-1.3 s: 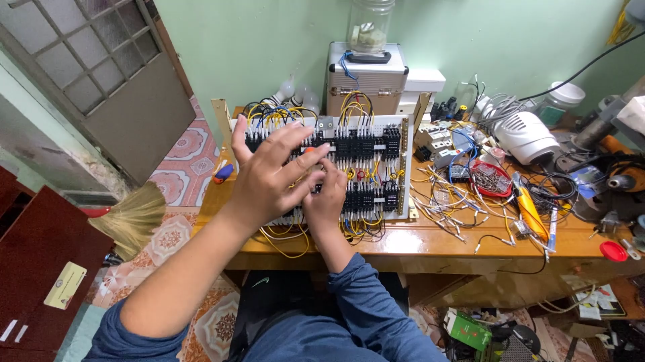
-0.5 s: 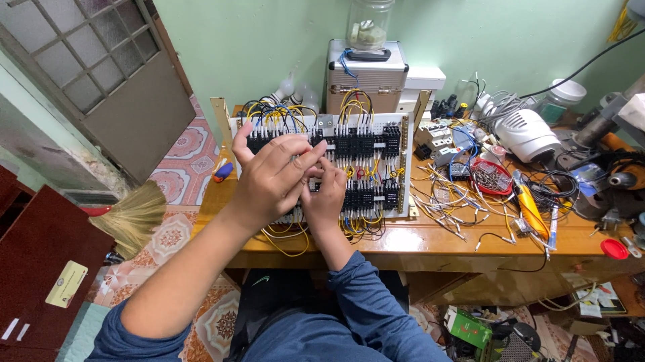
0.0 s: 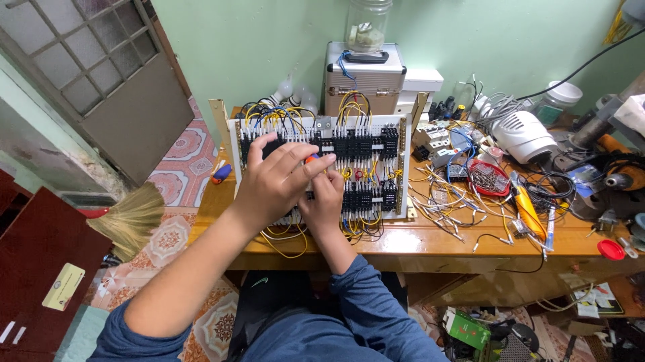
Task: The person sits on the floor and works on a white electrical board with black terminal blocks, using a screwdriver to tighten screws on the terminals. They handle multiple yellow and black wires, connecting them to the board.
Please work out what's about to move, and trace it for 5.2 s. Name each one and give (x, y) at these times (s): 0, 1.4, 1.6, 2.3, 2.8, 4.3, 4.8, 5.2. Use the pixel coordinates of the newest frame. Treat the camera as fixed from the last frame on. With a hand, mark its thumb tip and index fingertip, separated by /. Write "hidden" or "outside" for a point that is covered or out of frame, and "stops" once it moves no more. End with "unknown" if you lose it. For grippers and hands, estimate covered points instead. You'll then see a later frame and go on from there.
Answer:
orange and blue screwdriver: (311, 160) (243, 171) (249, 169) (256, 179) (254, 181) hidden (221, 257) (263, 264)
short white wire: hidden hidden hidden hidden hidden (451, 168) (457, 147) (345, 234)
left hand: (313, 168)/(332, 158) (253, 183)/(259, 169) (263, 177)/(260, 172) (259, 181)/(255, 145) (266, 176)/(249, 152) unknown
right hand: (303, 183)/(304, 178) (276, 202)/(271, 186) (275, 202)/(271, 187) (276, 204)/(272, 186) (283, 214)/(282, 194) (451, 155)/(449, 158) (457, 155)/(452, 152) (357, 246)/(350, 236)

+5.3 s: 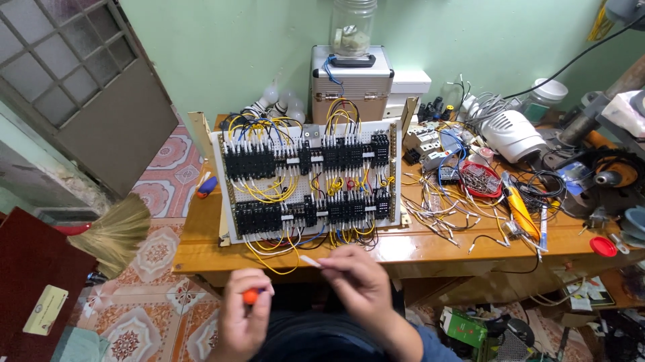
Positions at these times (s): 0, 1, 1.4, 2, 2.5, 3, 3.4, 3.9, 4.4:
orange and blue screwdriver: (252, 296) (258, 302) (272, 317) (289, 319) (288, 310) (290, 290) (263, 291) (251, 292) (243, 294)
short white wire: (313, 262) (282, 295) (295, 308) (318, 308) (316, 297) (305, 269) (310, 243) (275, 202) (255, 188)
left hand: (262, 294)/(264, 283) (273, 294)/(278, 298) (292, 312)/(293, 314) (309, 318)/(310, 317) (307, 305)/(309, 308) (307, 282)/(309, 283) (272, 273)/(281, 271) (256, 272)/(267, 274) (249, 273)/(259, 276)
right hand: (328, 271)/(321, 263) (300, 307)/(300, 299) (301, 333)/(299, 327) (320, 309)/(309, 307) (320, 285)/(319, 276) (306, 277)/(303, 269) (307, 236)/(303, 229) (277, 201)/(274, 196) (256, 185)/(264, 192)

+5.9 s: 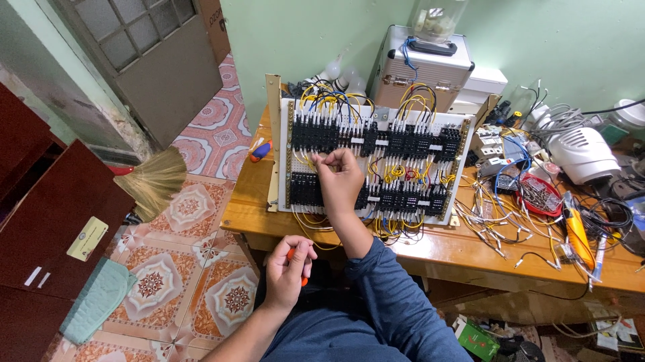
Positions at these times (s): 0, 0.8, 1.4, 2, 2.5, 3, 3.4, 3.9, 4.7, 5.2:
orange and blue screwdriver: (296, 262) (289, 248) (276, 168) (291, 157) (296, 155) (308, 155) (311, 155) (298, 153) (322, 152) (323, 154)
left hand: (304, 244)/(311, 250) (288, 245)/(292, 224) (283, 175)/(263, 159) (303, 163)/(282, 146) (310, 162)/(294, 147) (316, 170)/(325, 154) (309, 163)/(317, 142) (318, 162)/(322, 140) (315, 161)/(329, 145) (320, 165)/(326, 147)
right hand: (315, 157)/(328, 166) (317, 157)/(322, 156) (317, 159)/(325, 153) stops

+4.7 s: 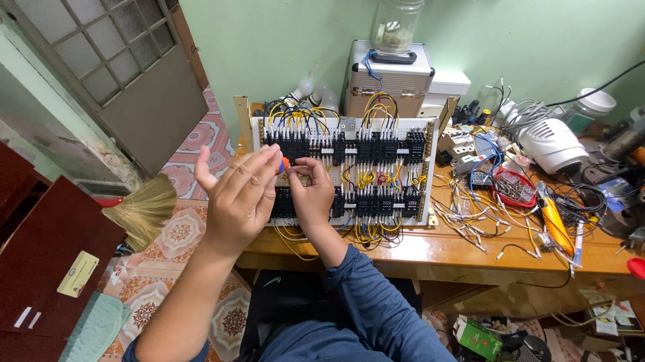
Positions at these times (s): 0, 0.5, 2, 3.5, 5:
orange and blue screwdriver: (280, 165) (281, 166) (281, 167) (282, 174) (284, 193)
short white wire: (292, 170) (292, 170) (294, 172) hidden (324, 197)
left hand: (276, 174)/(285, 157) (281, 177)/(284, 159) (280, 181)/(286, 161) (286, 181)/(282, 161) (298, 191)/(294, 175)
right hand: (290, 171)/(295, 164) (290, 172)/(296, 164) (290, 172)/(295, 164) (289, 185)/(289, 171) (334, 204)/(333, 202)

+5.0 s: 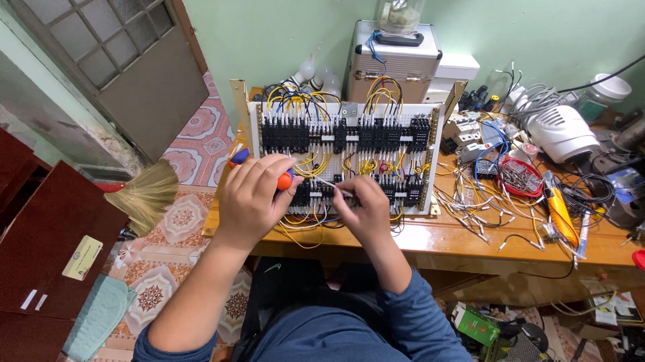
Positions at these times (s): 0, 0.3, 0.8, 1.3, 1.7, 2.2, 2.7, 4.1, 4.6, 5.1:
orange and blue screwdriver: (285, 179) (285, 181) (295, 208) (296, 197) (320, 178) (331, 173) (334, 181) hidden hidden hidden
short white wire: (326, 183) (331, 173) (332, 162) (335, 163) (337, 162) (339, 161) hidden hidden hidden hidden
left hand: (300, 177)/(296, 160) (305, 180)/(296, 163) (310, 210)/(301, 203) (310, 198)/(296, 189) (337, 183)/(324, 169) (345, 177)/(337, 161) (345, 185)/(345, 170) (350, 162)/(360, 130) (347, 172)/(363, 138) (351, 165)/(352, 148)
right hand: (337, 191)/(336, 188) (333, 172)/(337, 173) (343, 159)/(343, 152) (346, 164)/(345, 152) (338, 171)/(339, 166) (336, 169)/(338, 163) (335, 170)/(338, 160) (344, 162)/(340, 177) (336, 167)/(340, 169) (339, 170)/(341, 180)

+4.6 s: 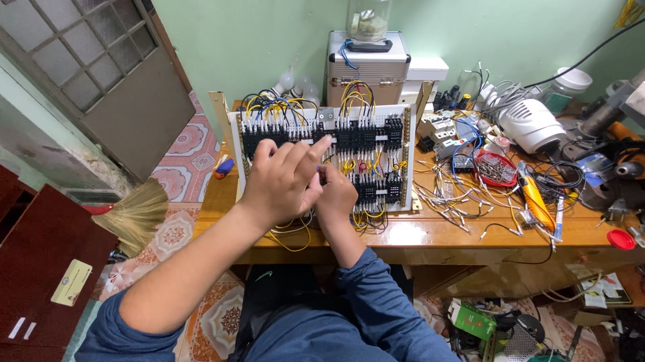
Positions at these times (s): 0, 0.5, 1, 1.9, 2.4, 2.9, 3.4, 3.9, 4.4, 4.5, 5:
orange and blue screwdriver: hidden hidden (316, 165) (258, 181) (259, 183) (263, 183) (276, 181) (291, 172) (311, 163) (317, 169) (311, 157)
left hand: (319, 175)/(330, 141) (321, 167)/(321, 152) (319, 166)/(320, 147) (261, 185)/(259, 170) (264, 186)/(261, 172) (268, 186)/(266, 174) (282, 184)/(279, 173) (299, 176)/(295, 163) (316, 179)/(325, 164) (325, 181)/(334, 166) (322, 172)/(341, 143)

